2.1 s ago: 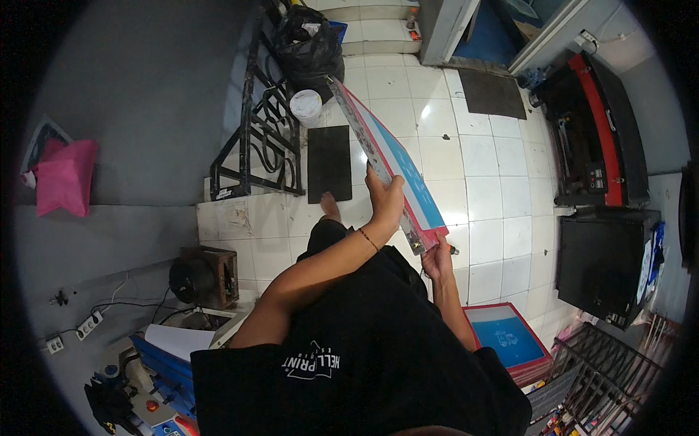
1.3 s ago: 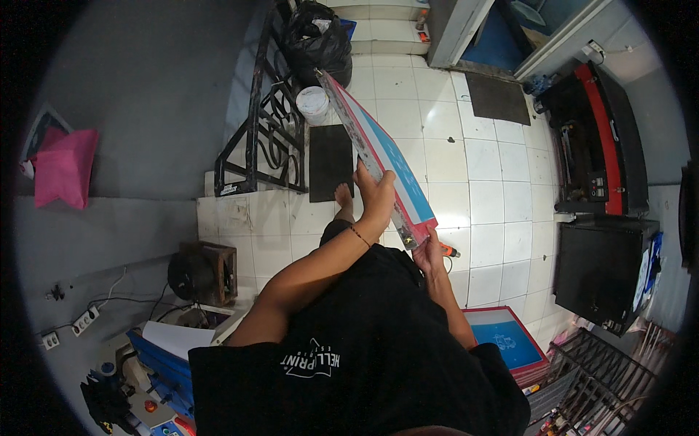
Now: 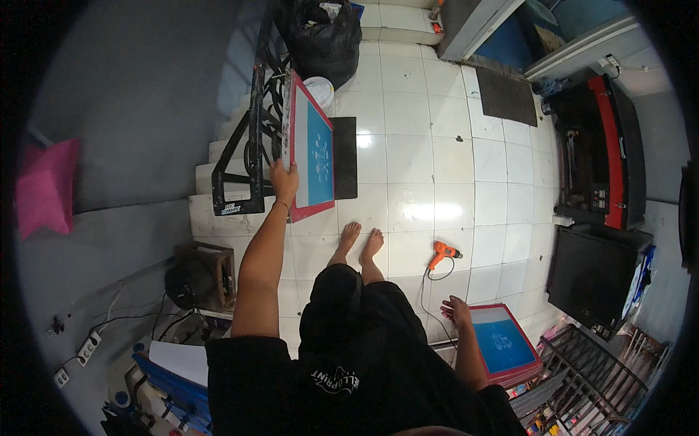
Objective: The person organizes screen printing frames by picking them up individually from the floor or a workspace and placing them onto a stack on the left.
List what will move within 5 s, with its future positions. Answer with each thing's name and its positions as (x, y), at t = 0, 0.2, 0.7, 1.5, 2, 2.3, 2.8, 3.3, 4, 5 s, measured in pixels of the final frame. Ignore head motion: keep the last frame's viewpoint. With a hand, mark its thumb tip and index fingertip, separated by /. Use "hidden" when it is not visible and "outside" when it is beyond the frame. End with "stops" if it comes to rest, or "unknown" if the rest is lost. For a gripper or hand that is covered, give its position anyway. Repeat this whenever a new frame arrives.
red-framed blue screen with scattered petal design: (312, 153) (310, 150) (308, 147) (303, 148) (304, 150) (301, 149) (299, 149) (299, 150) (313, 164) (313, 164)
red-framed blue screen with scooter outline: (500, 340) (500, 340) (500, 340) (500, 340) (500, 340) (500, 340) (500, 340) (500, 340) (500, 340) (519, 324)
left hand: (293, 163)/(284, 162) (290, 160)/(281, 159) (286, 161)/(277, 160) (279, 171)/(271, 170) (286, 172)/(277, 171) (283, 170)/(274, 169) (279, 172)/(269, 166) (292, 178)/(278, 163) (421, 209)/(413, 205) (427, 281)/(421, 277)
right hand: (452, 298)/(450, 296) (444, 302)/(441, 300) (436, 306)/(435, 304) (431, 304)/(430, 301) (431, 306)/(429, 303) (434, 310)/(433, 308) (434, 310)/(434, 307) (425, 312)/(425, 308) (479, 370)/(477, 372) (518, 352)/(511, 361)

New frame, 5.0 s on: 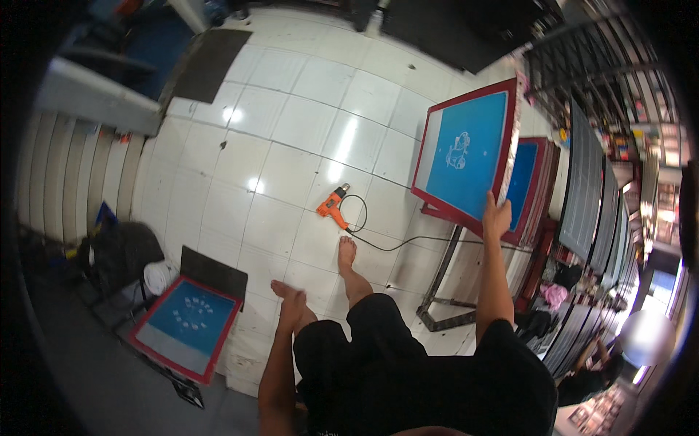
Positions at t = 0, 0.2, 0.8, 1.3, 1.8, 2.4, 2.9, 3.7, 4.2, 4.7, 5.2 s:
red-framed blue screen with scooter outline: (464, 150) (437, 128) (129, 147) (63, 275) (79, 279) (134, 219) (130, 235) (121, 254) (113, 329) (137, 338) (158, 348)
left hand: (301, 293)/(300, 291) (279, 238)/(278, 236) unknown
right hand: (490, 194)/(498, 206) (500, 207)/(505, 211) (392, 200)/(373, 163) (161, 178)/(175, 126) unknown

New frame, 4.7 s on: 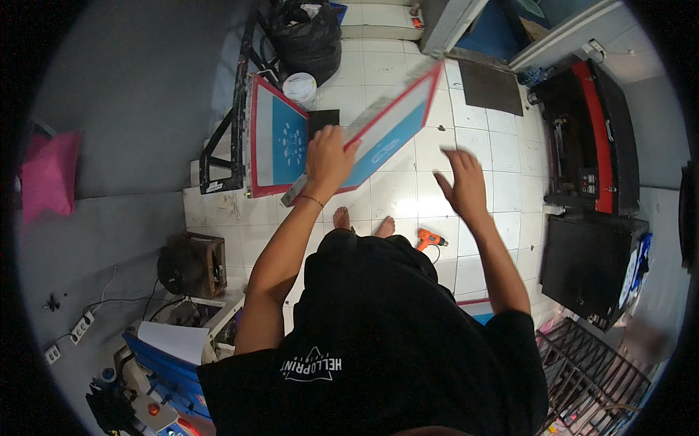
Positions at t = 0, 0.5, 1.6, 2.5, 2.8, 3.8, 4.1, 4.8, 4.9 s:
red-framed blue screen with scooter outline: (377, 136) (304, 138) (289, 137) (288, 139) (284, 138) (280, 134) stops
red-framed blue screen with small partial stencil: (478, 312) (478, 312) (478, 312) (478, 312) (478, 312) (503, 343) (507, 338) (542, 300) (550, 285)
left hand: (357, 142)/(340, 136) (276, 146)/(263, 153) (268, 144)/(258, 150) (259, 145)/(254, 140) (280, 150)/(273, 141) (408, 292)/(405, 286) (387, 268)/(380, 264) (407, 244)/(400, 242) (418, 227)/(412, 226)
right hand: (439, 176)/(445, 151) (438, 257)/(447, 247) (438, 280)/(449, 273) (418, 299)/(429, 296) (404, 282)/(398, 293) (479, 369)/(479, 375) (488, 363)/(485, 370) (524, 339)/(522, 347) (531, 339)/(529, 347)

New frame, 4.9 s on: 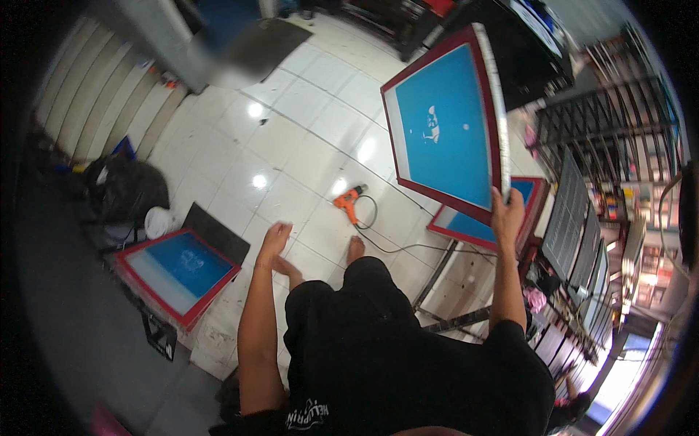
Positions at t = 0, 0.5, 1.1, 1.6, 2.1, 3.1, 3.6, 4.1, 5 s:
red-framed blue screen with small partial stencil: (442, 125) (276, 83) (176, 122) (170, 156) (162, 174) (190, 156) (195, 150) (190, 154) (181, 151)
left hand: (287, 225)/(288, 228) (149, 126)/(163, 132) (140, 120)/(119, 122) (150, 144)/(128, 146) (132, 248)/(122, 248) (123, 175)/(107, 167) (268, 321)/(268, 326) (236, 305)/(245, 308) (245, 307)/(253, 310)
right hand: (495, 189)/(504, 196) (478, 177)/(466, 165) (248, 98)/(252, 69) (160, 120)/(152, 96) (143, 130)/(137, 113) (193, 113)/(205, 88) (203, 98)/(222, 80) (196, 98)/(214, 77) (178, 105)/(194, 84)

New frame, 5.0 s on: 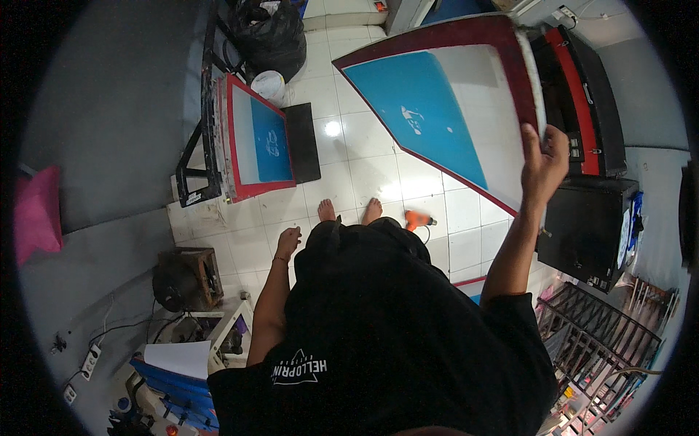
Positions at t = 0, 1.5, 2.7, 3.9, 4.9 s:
red-framed blue screen with small partial stencil: (448, 111) (441, 122) (457, 130) (452, 131) (459, 120)
right hand: (523, 126)/(538, 130) (505, 140)/(522, 145) (523, 141)/(540, 146) (512, 140)/(529, 144) (528, 133)/(544, 138)

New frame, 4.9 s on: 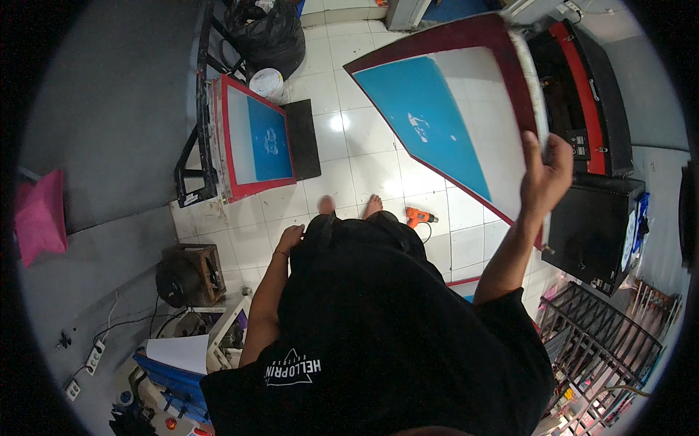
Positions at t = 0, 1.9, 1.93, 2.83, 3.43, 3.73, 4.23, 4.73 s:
red-framed blue screen with small partial stencil: (450, 120) (277, 127) (276, 127) (275, 131) (267, 132) (258, 129) (234, 119) (234, 119)
red-framed blue screen with solid scooter stencil: (463, 290) (463, 290) (463, 290) (463, 290) (463, 290) (463, 290) (545, 323) (550, 318)
left hand: (303, 223)/(303, 231) (244, 146)/(235, 154) (242, 146)/(233, 155) (247, 148)/(239, 155) (241, 147)/(238, 144) (237, 143)/(227, 135) (307, 208)/(303, 200) (355, 249)/(349, 243)
right hand: (525, 135)/(542, 140) (430, 244)/(435, 243) (432, 244)/(436, 244) (423, 277)/(429, 279) (406, 290)/(412, 291) (417, 302)/(419, 304) (479, 346)/(478, 351) (493, 341)/(491, 352)

